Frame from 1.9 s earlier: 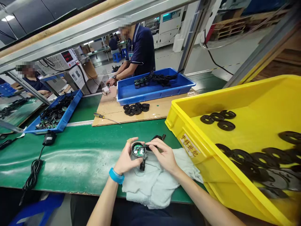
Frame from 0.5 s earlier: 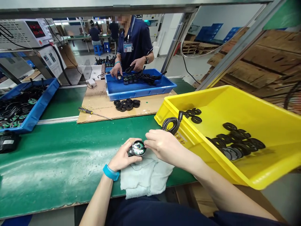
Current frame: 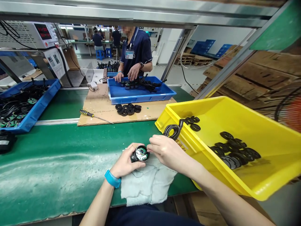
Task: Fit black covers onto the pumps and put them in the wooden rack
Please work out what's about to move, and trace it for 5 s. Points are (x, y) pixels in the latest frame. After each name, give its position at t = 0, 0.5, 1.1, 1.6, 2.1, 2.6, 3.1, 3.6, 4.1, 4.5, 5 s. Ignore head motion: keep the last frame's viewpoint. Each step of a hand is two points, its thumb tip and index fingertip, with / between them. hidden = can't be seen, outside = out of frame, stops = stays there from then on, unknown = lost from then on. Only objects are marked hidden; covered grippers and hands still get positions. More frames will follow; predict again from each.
round black ribbed cover: hidden hidden hidden hidden (134, 148) (132, 157) (112, 150) stops
left hand: (148, 165)/(145, 147) (151, 163)/(146, 147) (130, 124)/(131, 120) (123, 112)/(123, 111) (137, 154)/(136, 138) (134, 163)/(134, 148) (136, 153)/(136, 143) (150, 155)/(149, 152) (150, 154)/(150, 152) (151, 155)/(150, 152) (149, 157)/(141, 138)
right hand: (150, 146)/(152, 152) (148, 148)/(148, 150) (150, 147)/(150, 152) (152, 146)/(152, 153) (148, 147)/(150, 152) (149, 147)/(151, 152) (147, 147)/(150, 151) (150, 146)/(150, 152) (151, 147)/(147, 145) (153, 145)/(151, 148) (151, 148)/(151, 152)

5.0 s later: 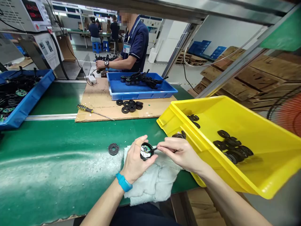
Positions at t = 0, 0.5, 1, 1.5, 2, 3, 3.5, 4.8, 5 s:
round black ribbed cover: (113, 149) (113, 149) (113, 149) (113, 149) (114, 149) (151, 150) (152, 150) stops
left hand: (155, 156)/(147, 137) (156, 157)/(148, 137) (156, 157)/(149, 137) (160, 161)/(150, 138) (117, 154)/(113, 142) (153, 159)/(155, 144) (156, 160)/(155, 143) (153, 156)/(159, 143) (155, 155)/(161, 144)

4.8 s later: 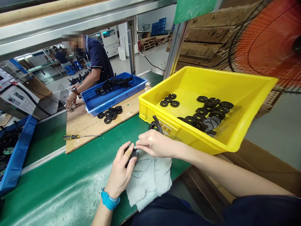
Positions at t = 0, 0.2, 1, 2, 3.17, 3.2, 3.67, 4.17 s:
round black ribbed cover: (131, 153) (131, 154) (131, 154) (126, 158) (130, 153) (130, 153) (134, 152) (134, 154)
left hand: (134, 159)/(135, 144) (135, 158)/(137, 145) (135, 158)/(137, 145) (135, 157)/(132, 148) (134, 149)/(131, 145) (134, 149)/(132, 145) (131, 148)/(132, 144) (136, 134)/(104, 88)
right hand: (137, 146)/(142, 149) (137, 146)/(141, 149) (137, 147)/(140, 148) (136, 148)/(138, 151) (143, 153)/(139, 148) (142, 154)/(138, 148) (135, 147)/(128, 144) (134, 150)/(127, 148)

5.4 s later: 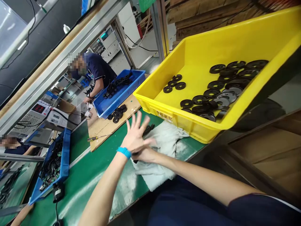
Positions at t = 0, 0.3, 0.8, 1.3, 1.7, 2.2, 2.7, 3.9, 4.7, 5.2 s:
black pump with coiled cable: (135, 154) (133, 152) (135, 153) (134, 155) (134, 154) (134, 154) (132, 153) (117, 166) outside outside
round black ribbed cover: hidden (131, 150) (134, 153) (133, 154) (133, 154) (133, 152) (131, 151) (116, 165) outside outside
left hand: (153, 135)/(144, 115) (137, 128)/(133, 102) (131, 143)/(131, 137) (129, 146)/(132, 146) (130, 146)/(132, 149) (130, 146)/(130, 147) (126, 150)/(129, 145) (127, 163)/(115, 157) outside outside
right hand: (131, 155)/(127, 146) (132, 157)/(127, 147) (134, 159)/(128, 147) (133, 150)/(126, 145) (133, 148)/(126, 146) (131, 146)/(125, 144) (129, 146)/(124, 144) (116, 157)/(106, 153) unknown

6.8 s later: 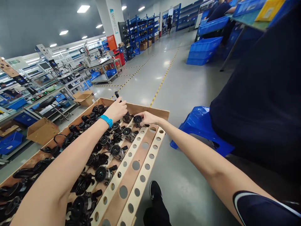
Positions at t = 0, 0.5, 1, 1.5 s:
left hand: (127, 110)/(124, 116) (131, 112)/(123, 118) (131, 117)/(127, 116) (128, 115)/(125, 113)
right hand: (142, 124)/(136, 122) (143, 120)/(134, 118) (135, 122)/(135, 114) (139, 123)/(132, 118)

